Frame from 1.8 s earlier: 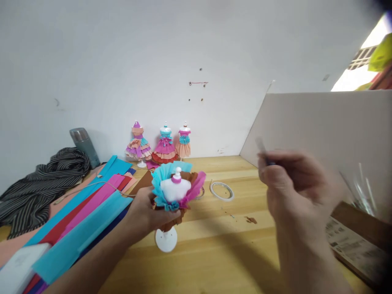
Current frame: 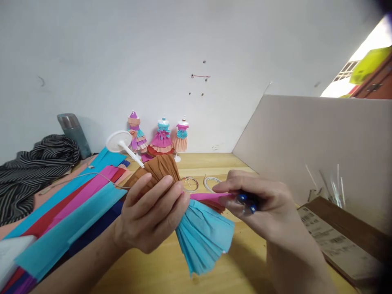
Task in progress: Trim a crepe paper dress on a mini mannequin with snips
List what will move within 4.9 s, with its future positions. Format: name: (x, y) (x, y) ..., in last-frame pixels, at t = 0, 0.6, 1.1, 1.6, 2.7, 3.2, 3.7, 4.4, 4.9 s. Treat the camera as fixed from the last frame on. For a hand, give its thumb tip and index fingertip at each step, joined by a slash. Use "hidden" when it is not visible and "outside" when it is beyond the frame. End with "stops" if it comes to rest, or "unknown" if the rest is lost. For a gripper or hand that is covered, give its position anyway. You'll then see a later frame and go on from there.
mini mannequin in blue, pink and brown paper dress: (181, 203) (179, 203) (178, 201) (177, 200) (178, 201) (174, 198) (170, 197) (155, 207) (167, 213)
blue-handled snips: (246, 202) (247, 235) (242, 216) (232, 241) (234, 261) (234, 185) (218, 176) (209, 210) (227, 201)
right hand: (219, 199)/(215, 198) (222, 215)/(205, 207) (215, 205)/(213, 209) (221, 214)/(204, 206) (223, 229)/(200, 219) (208, 183)/(202, 183) (195, 180)/(192, 179) (177, 203)/(188, 211) (182, 193)/(192, 202)

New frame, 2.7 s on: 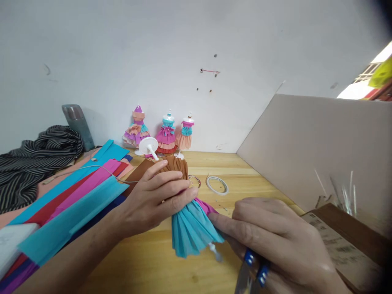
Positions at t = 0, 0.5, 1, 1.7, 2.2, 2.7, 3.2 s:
mini mannequin in blue, pink and brown paper dress: (184, 198) (179, 196) (174, 193) (158, 202) (168, 209) (165, 203) (177, 181)
blue-handled snips: (252, 271) (242, 185) (224, 175) (204, 198) (205, 191) (234, 173) (228, 233)
right hand: (232, 232)/(208, 219) (216, 182)/(208, 182) (202, 178)/(198, 177) (184, 201)/(194, 210) (189, 191)/(198, 200) (210, 170)/(216, 179) (215, 220)/(211, 225)

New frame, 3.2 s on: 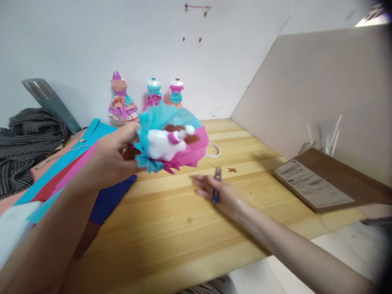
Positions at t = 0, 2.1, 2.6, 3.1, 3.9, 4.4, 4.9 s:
mini mannequin in blue, pink and brown paper dress: (162, 145) (189, 184) (184, 154) (172, 189) stops
blue-handled snips: (217, 185) hidden (202, 181) stops
left hand: (154, 157)/(148, 142) (181, 190)/(191, 191) (184, 181)/(175, 153) (131, 147)/(139, 143) (124, 128)/(119, 154) (188, 186)/(181, 195) (154, 155)/(149, 169)
right hand: (206, 178)/(202, 182) (188, 175)/(184, 154) unknown

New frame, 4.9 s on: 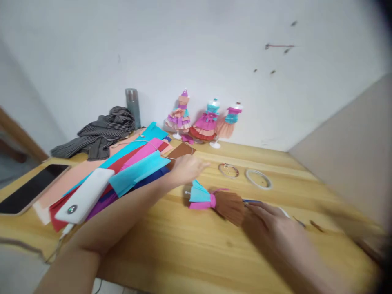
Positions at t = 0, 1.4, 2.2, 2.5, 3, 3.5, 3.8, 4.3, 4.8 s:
blue-handled snips: (252, 202) (252, 202) (252, 202) (253, 203) (262, 190) (277, 192) (265, 191) (266, 193) (262, 189)
white tape roll: (258, 179) (257, 196) (261, 186) (238, 162) (238, 160) (241, 163) (247, 164) (249, 166) (246, 167)
left hand: (209, 162)/(198, 173) (235, 181)/(232, 188) (260, 187)/(244, 188) (232, 161)/(233, 170) (229, 159)/(230, 167) (233, 167)/(234, 172) (243, 170)/(240, 172) (252, 178)/(235, 181) (245, 177)/(236, 181)

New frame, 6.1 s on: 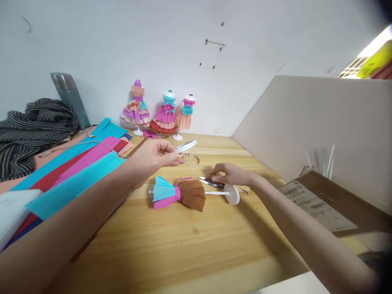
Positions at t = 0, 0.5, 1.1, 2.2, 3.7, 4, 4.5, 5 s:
white tape roll: (186, 147) (186, 154) (168, 168) stops
small strip of white tape: hidden hidden (162, 156) (170, 163) (158, 190) (158, 198) stops
left hand: (182, 154)/(177, 157) (180, 163)/(174, 164) (161, 159)/(158, 161) (167, 163)/(166, 167) (149, 192)/(152, 205) (151, 192)/(154, 202) (151, 199)/(155, 209) (153, 201)/(157, 208)
right hand: (212, 176)/(213, 175) (200, 153)/(191, 153) (185, 172)/(171, 176) (174, 164)/(177, 169) (167, 186)/(168, 195) (164, 190)/(166, 199) (164, 193)/(166, 203) (164, 193)/(166, 202)

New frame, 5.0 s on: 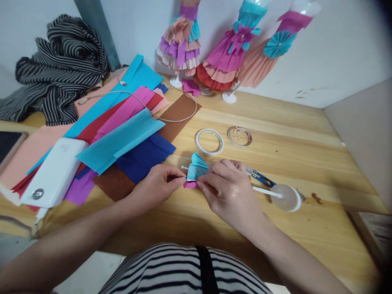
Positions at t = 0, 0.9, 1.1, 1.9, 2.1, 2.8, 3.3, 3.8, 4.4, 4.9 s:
right hand: (200, 177)/(199, 186) (199, 176)/(198, 183) (199, 178)/(198, 185) (207, 178)/(202, 182) (205, 179)/(200, 186) (206, 177)/(199, 180) (194, 181)/(192, 184) (195, 176)/(194, 182) (193, 176)/(191, 175) (192, 176)/(190, 174)

